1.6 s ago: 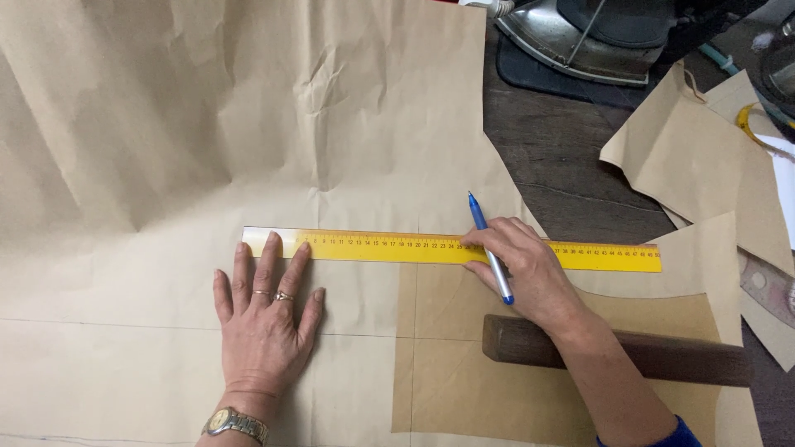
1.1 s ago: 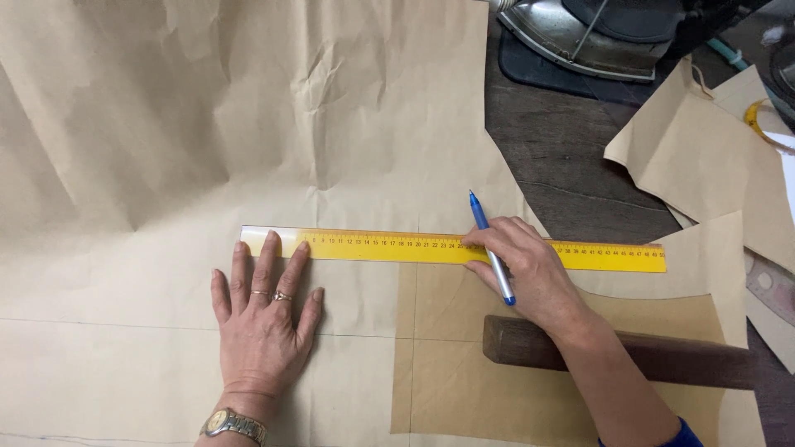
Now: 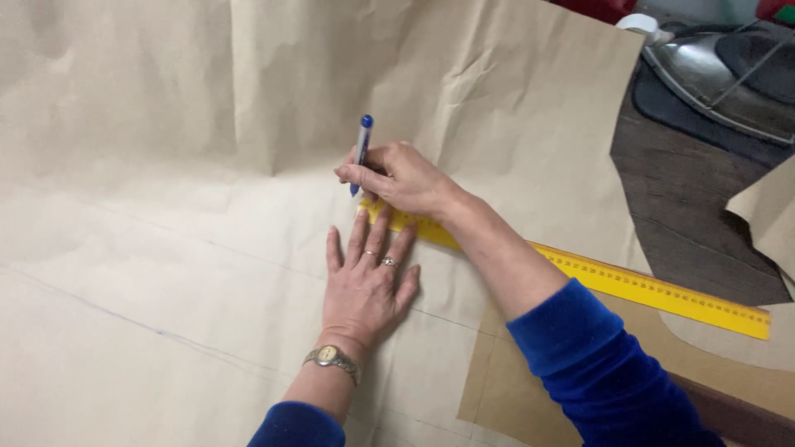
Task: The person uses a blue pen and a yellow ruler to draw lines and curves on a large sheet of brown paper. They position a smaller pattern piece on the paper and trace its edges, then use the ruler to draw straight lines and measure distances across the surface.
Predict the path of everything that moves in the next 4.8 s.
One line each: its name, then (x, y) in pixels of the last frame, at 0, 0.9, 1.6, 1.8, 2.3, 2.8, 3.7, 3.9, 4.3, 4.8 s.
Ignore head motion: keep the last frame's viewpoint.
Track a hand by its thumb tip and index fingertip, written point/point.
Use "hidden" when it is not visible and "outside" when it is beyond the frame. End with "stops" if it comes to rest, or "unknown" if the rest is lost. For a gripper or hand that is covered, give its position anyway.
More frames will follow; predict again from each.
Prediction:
yellow ruler: (553, 263) (543, 266) (540, 263) (544, 261) (551, 248) (335, 397) (347, 388) (342, 377) (326, 393) (305, 408)
blue pen: (360, 156) (338, 173) (602, 264) (595, 269) (590, 260) (386, 371) (381, 272) (373, 262) (365, 259) (363, 259)
left hand: (417, 270)/(415, 223) (415, 271)/(414, 227) (416, 267)/(408, 228) (415, 326)/(427, 290) outside outside outside outside outside outside/(288, 435)
right hand: (337, 168)/(345, 184) (319, 188)/(343, 197) (590, 291)/(573, 255) (590, 292)/(572, 259) (607, 272)/(574, 245) (366, 368)/(353, 368) (352, 287)/(361, 243) (345, 279)/(353, 239) (342, 273)/(346, 239) (346, 270)/(344, 239)

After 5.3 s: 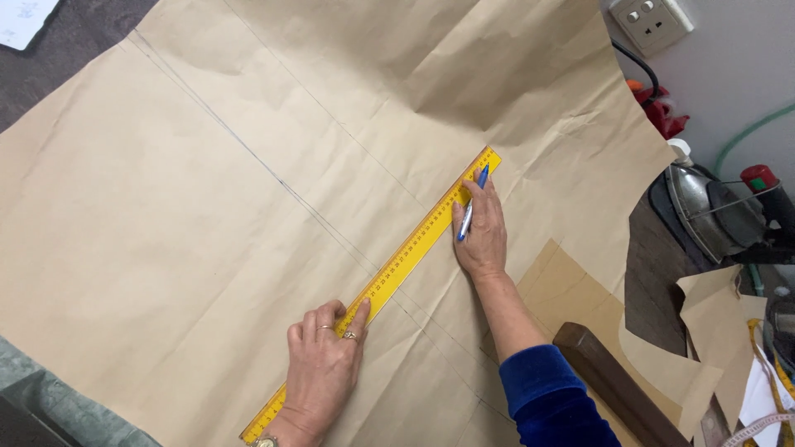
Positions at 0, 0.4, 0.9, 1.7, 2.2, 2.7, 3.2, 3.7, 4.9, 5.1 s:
left hand: (359, 333)/(365, 298) (353, 331)/(365, 296) (356, 331)/(365, 296) (353, 333)/(365, 295) (351, 330)/(365, 296) (352, 333)/(365, 297) (353, 331)/(366, 297) (354, 332)/(367, 297) (443, 278)/(440, 257) (444, 279)/(441, 261)
right hand: (454, 205)/(462, 184) (455, 205)/(462, 183) (454, 203)/(462, 183) (455, 205)/(463, 183) (455, 204)/(462, 184) (455, 203)/(463, 182) (455, 204)/(462, 182) (455, 204)/(463, 183) (474, 193)/(477, 172) (434, 194)/(419, 194)

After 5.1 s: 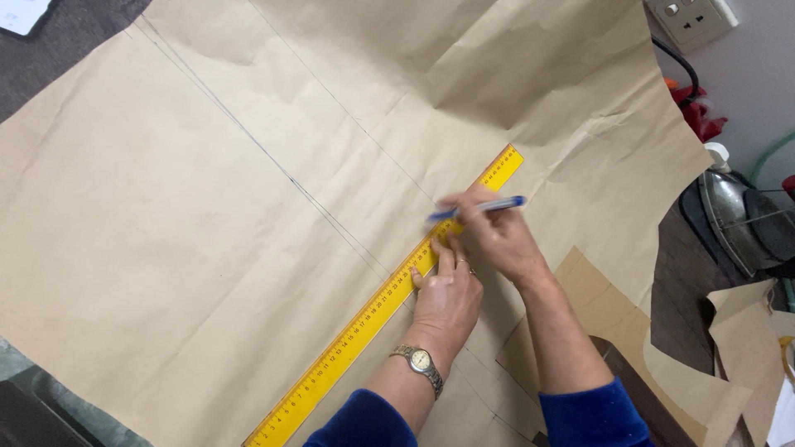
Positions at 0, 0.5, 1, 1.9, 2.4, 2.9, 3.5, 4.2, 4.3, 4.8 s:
yellow ruler: (390, 296) (389, 296) (390, 295) (395, 290) (397, 288) (397, 289) (396, 286) (350, 287) (310, 307) (242, 319)
blue pen: (478, 207) (423, 243) (431, 231) (522, 123) (533, 113) (513, 128) (489, 218) outside (555, 446) (530, 440)
left hand: (459, 288)/(456, 268) (459, 290)/(455, 286) (460, 291)/(457, 284) (447, 287)/(454, 272) (445, 290)/(460, 261) (450, 287)/(459, 267) (451, 277)/(453, 249) (311, 318)/(310, 309) (278, 319)/(276, 316) (237, 303)/(210, 295)
right hand: (453, 199)/(436, 199) (397, 261)/(396, 254) (403, 257)/(404, 251) (503, 130)/(509, 141) (517, 116)/(521, 127) (498, 136)/(505, 142) (470, 224)/(455, 217) (555, 437)/(567, 416) (539, 438)/(559, 418) (507, 429)/(537, 411)

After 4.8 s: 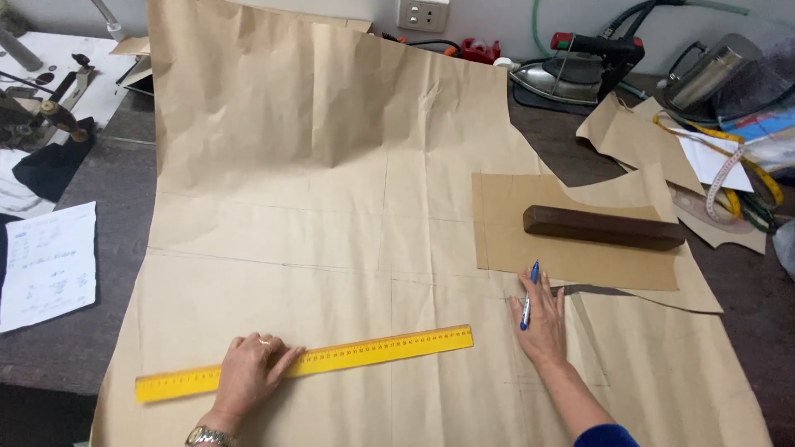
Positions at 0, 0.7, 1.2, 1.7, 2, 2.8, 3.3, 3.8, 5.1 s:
left hand: (300, 351)/(283, 360) (293, 338)/(283, 325) stops

